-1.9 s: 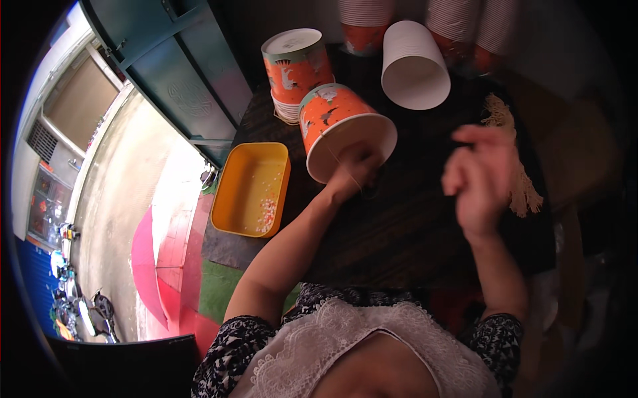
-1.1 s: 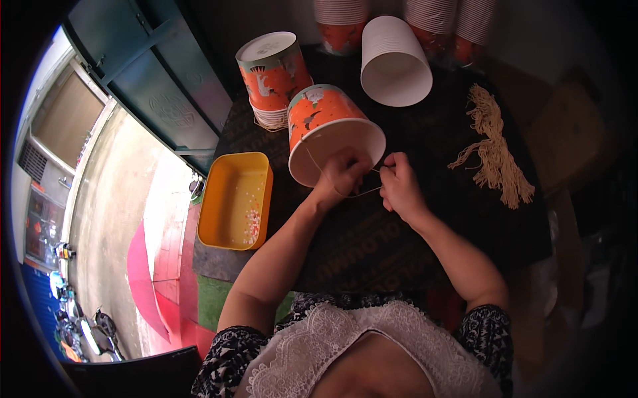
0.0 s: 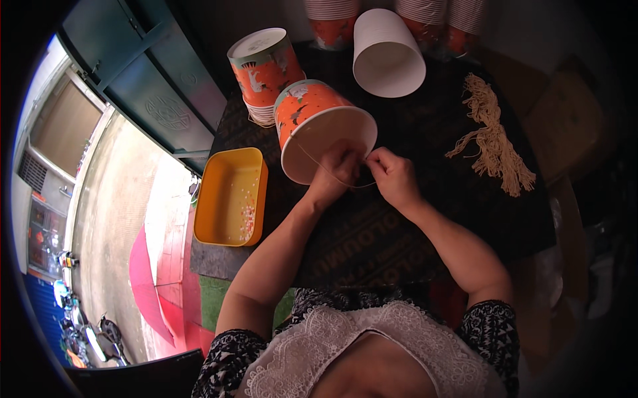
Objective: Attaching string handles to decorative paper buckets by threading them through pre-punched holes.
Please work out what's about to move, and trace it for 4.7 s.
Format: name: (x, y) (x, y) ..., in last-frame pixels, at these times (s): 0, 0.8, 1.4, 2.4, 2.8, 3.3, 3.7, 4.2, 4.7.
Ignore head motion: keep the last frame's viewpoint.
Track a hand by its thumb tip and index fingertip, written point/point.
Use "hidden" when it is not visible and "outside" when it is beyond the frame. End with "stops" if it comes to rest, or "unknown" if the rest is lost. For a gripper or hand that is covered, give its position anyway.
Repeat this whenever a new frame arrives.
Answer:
orange Halloween paper bucket: (324, 129) (335, 124) (335, 124) (337, 123) (339, 123) (335, 124) (332, 125) stops
beige string handle: (337, 179) (340, 172) (341, 172) (343, 171) (345, 171) (342, 168) (340, 167) (337, 162) (335, 165)
left hand: (358, 153)/(361, 155) (357, 167)/(359, 162) (359, 168)/(361, 163) (359, 166)/(358, 162) (361, 169)/(360, 165) (357, 168)/(359, 165) (355, 166)/(354, 164) stops

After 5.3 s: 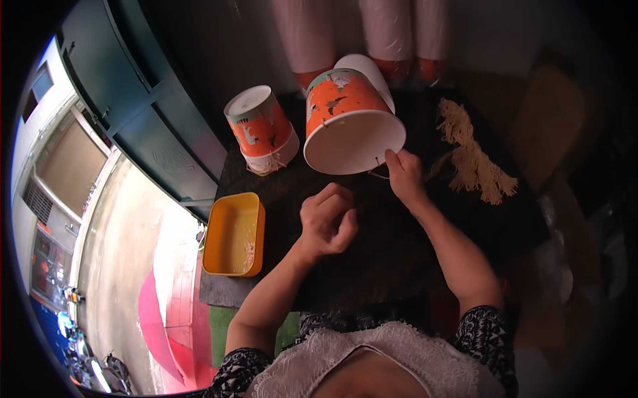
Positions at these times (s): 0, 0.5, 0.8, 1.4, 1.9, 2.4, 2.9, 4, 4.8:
orange Halloween paper bucket: (351, 119) (323, 80) (302, 98) (291, 93) (302, 92) (300, 88) (312, 86) (238, 83) (202, 106)
beige string handle: (375, 174) (363, 171) (353, 169) (332, 164) (345, 172) (333, 150) hidden (311, 139) (234, 142)
left hand: (349, 211)/(346, 214) (233, 85)/(236, 81) (236, 89)/(250, 86) (221, 96)/(232, 94) (230, 92)/(242, 89) (234, 93)/(247, 91) (245, 91)/(257, 88) (154, 94)/(165, 90) (169, 99)/(166, 104)
right hand: (386, 151)/(386, 162) (377, 97)/(377, 105) (362, 93)/(363, 98) (366, 91)/(361, 88) (362, 93)/(366, 89) (344, 122)/(339, 109) (324, 144)/(324, 132) (387, 109)/(390, 91) (420, 105)/(415, 102)

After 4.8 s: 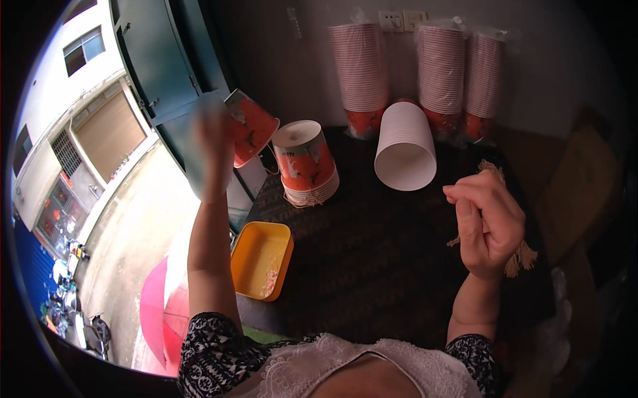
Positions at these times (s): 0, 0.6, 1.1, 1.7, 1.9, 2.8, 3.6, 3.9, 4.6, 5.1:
orange Halloween paper bucket: (248, 127) (281, 121) (293, 124) (302, 138) (303, 141) (305, 148) (306, 153) (307, 153) (301, 153) (301, 153)
beige string handle: (274, 169) hidden hidden (304, 171) (305, 174) hidden hidden hidden hidden hidden
left hand: (217, 113)/(213, 117) (253, 107)/(248, 109) (277, 107)/(269, 105) (291, 118)/(283, 117) (295, 125)/(285, 121) (299, 138)/(289, 133) (298, 144)/(291, 141) (298, 147)/(290, 142) (374, 155)/(364, 153) (375, 172)/(370, 173)
right hand: (457, 194)/(453, 192) (436, 193)/(433, 188) (429, 196)/(426, 189) (426, 194)/(424, 187) (425, 194)/(422, 187) (424, 195)/(422, 187) (422, 194)/(419, 187) (445, 179)/(439, 174) (432, 164)/(438, 161) (430, 171)/(437, 171)

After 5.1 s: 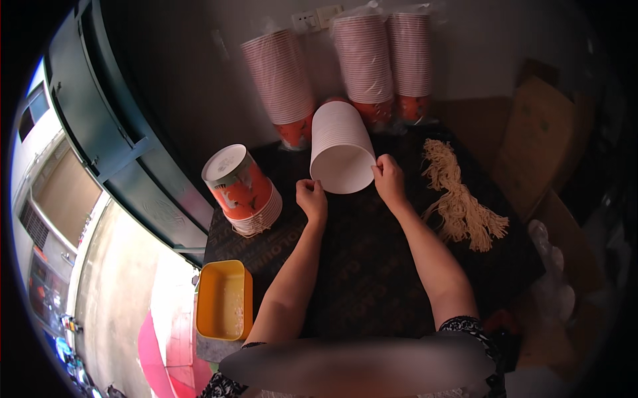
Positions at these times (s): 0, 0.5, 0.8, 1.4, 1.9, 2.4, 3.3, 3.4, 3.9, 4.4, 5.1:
orange Halloween paper bucket: (343, 167) (340, 176) (327, 176) (305, 198) (302, 215) (313, 206) (316, 203) (314, 199) (315, 198) (315, 193) (318, 188)
left hand: (317, 181)/(312, 184) (315, 191)/(314, 186) (298, 193)/(299, 177) (261, 193)/(269, 183) (266, 188)/(273, 176) (301, 199)/(294, 178) (309, 199)/(294, 176) (310, 199)/(297, 177) (312, 190)/(304, 183) (312, 193)/(308, 188) (311, 194)/(306, 192)
right hand: (372, 166)/(379, 165) (372, 172)/(373, 161) (359, 164)/(357, 144) (343, 214)/(334, 201) (320, 193)/(323, 189) (320, 194)/(315, 193) (328, 187)/(320, 182) (327, 188)/(320, 182) (324, 189)/(320, 184) (321, 193)/(318, 185) (313, 198)/(315, 192)

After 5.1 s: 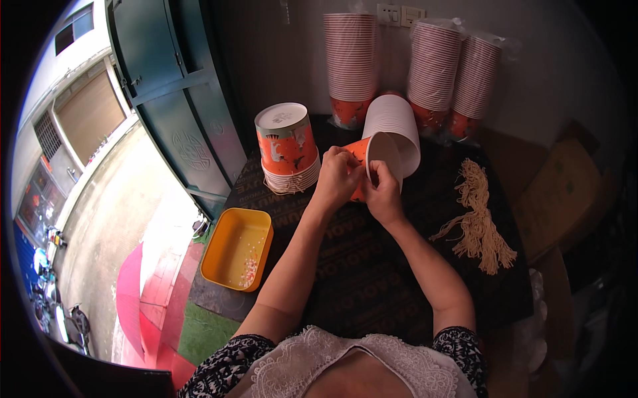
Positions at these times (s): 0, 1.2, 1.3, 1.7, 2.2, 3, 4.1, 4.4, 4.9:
orange Halloween paper bucket: (367, 167) (341, 197) (340, 200) (344, 205) (344, 205) (344, 205) (344, 205) (348, 202) (346, 186)
beige string handle: hidden hidden hidden hidden (455, 230) (422, 257) (442, 256) (460, 245) (408, 257)
left hand: (360, 171)/(355, 167) (230, 235)/(228, 234) (225, 242)/(223, 240) (224, 239)/(227, 232) (241, 236)/(243, 230) (327, 260)/(320, 260) (312, 235)/(319, 218) (326, 220)/(327, 216) (363, 203)/(356, 204)
right hand: (360, 174)/(364, 169) (348, 219)/(346, 214) (345, 223)/(344, 216) (440, 220)/(441, 216) (450, 238)/(451, 237) (363, 262)/(367, 261) (372, 245)/(374, 250) (392, 218)/(393, 222) (397, 192)/(399, 199)

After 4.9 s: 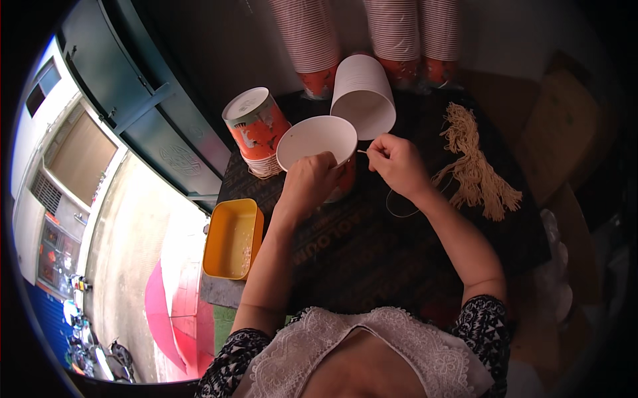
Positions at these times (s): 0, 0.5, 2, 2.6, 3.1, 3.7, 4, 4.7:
orange Halloween paper bucket: (319, 155) (315, 154) (315, 156) (320, 156) (320, 151) (318, 162) (315, 166) (326, 166)
beige string handle: (397, 215) (390, 212) hidden (423, 203) (386, 213) (378, 210) (383, 213) (393, 218)
left hand: (338, 168)/(332, 171) (333, 170)/(329, 171) (337, 173)/(330, 172) (342, 173)/(335, 174) (353, 181)/(354, 182) (352, 170)/(350, 166) (352, 174)/(350, 174) (361, 185)/(361, 189)
right hand: (370, 150)/(374, 157) (360, 164)/(363, 165) unknown

